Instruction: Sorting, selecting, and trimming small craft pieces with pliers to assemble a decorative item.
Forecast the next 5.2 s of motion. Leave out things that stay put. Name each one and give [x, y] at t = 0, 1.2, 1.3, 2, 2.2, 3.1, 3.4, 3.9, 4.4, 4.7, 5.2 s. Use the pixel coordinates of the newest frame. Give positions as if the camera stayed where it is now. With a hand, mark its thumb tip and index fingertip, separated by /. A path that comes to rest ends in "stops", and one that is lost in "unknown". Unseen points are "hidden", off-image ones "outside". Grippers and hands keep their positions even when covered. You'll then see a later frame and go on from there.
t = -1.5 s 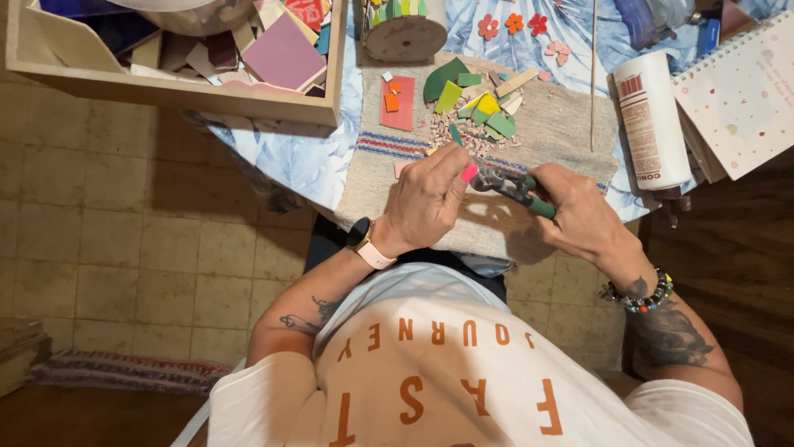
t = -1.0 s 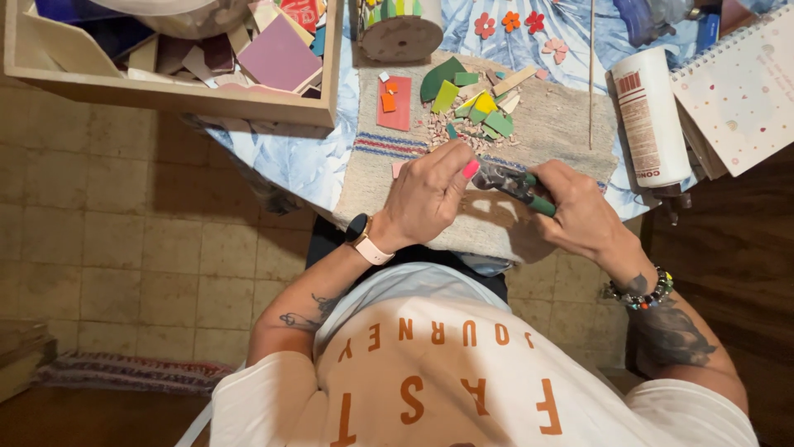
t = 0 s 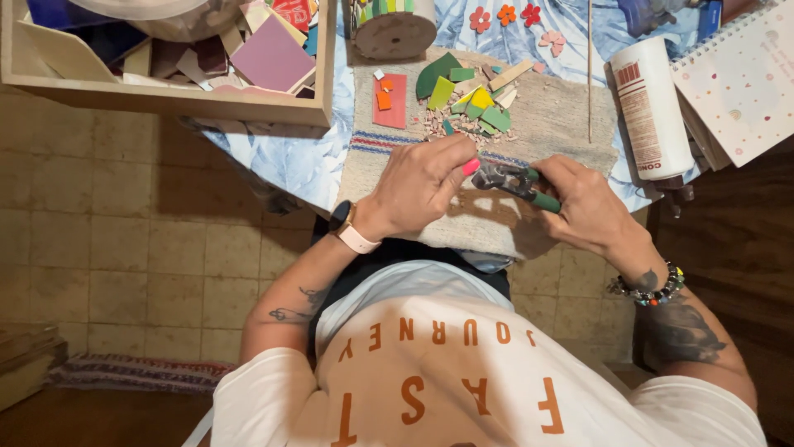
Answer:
green-handled tile nipper pliers: [514, 183] [510, 184] [510, 185] [509, 187] [509, 184] [508, 184] [508, 183] [508, 185] [509, 186] [509, 187] [531, 173]
left hand: [465, 164]/[478, 164] [465, 168]/[468, 175] [466, 168]/[468, 175] [460, 169]/[480, 166] [464, 165]/[468, 168] [467, 164]/[483, 158] [466, 164]/[480, 161] [464, 164]/[481, 160] [467, 164]/[483, 162] [467, 164]/[483, 162] [470, 148]/[475, 162]
right hand: [536, 206]/[530, 174] [528, 203]/[526, 180] [529, 204]/[527, 181] [525, 204]/[525, 181] [525, 209]/[525, 182] [523, 205]/[523, 180] [524, 206]/[523, 180] [527, 209]/[527, 189] [521, 204]/[521, 180] [532, 210]/[528, 189] [533, 204]/[559, 159]

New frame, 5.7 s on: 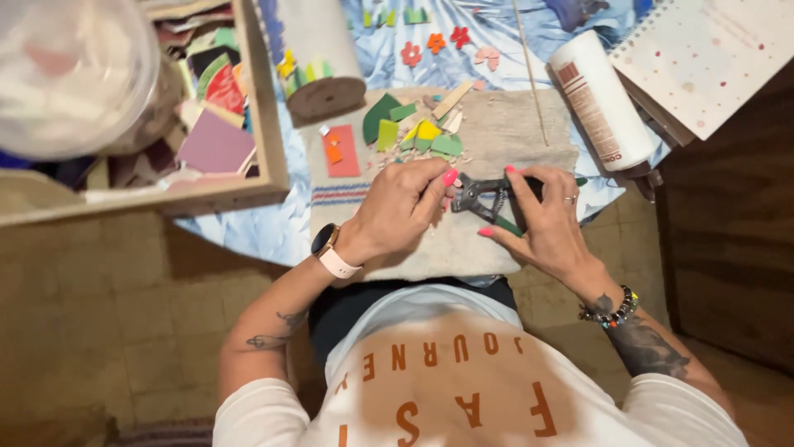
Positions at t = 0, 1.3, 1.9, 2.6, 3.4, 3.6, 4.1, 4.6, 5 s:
green-handled tile nipper pliers: [494, 199] [483, 176] stops
small pink petal tile piece: [457, 183] [474, 62] [474, 64] [473, 64] [474, 63] stops
left hand: [448, 174]/[447, 195] [431, 121]/[429, 115] [437, 129]/[435, 122] [435, 132]/[436, 128] stops
right hand: [483, 230]/[508, 171] [480, 67]/[482, 65] [476, 74]/[482, 68] [480, 76]/[479, 71] [483, 76]/[476, 66] [487, 78]/[482, 70] [482, 75]/[475, 66] [485, 75]/[480, 66] [489, 71]/[484, 63]

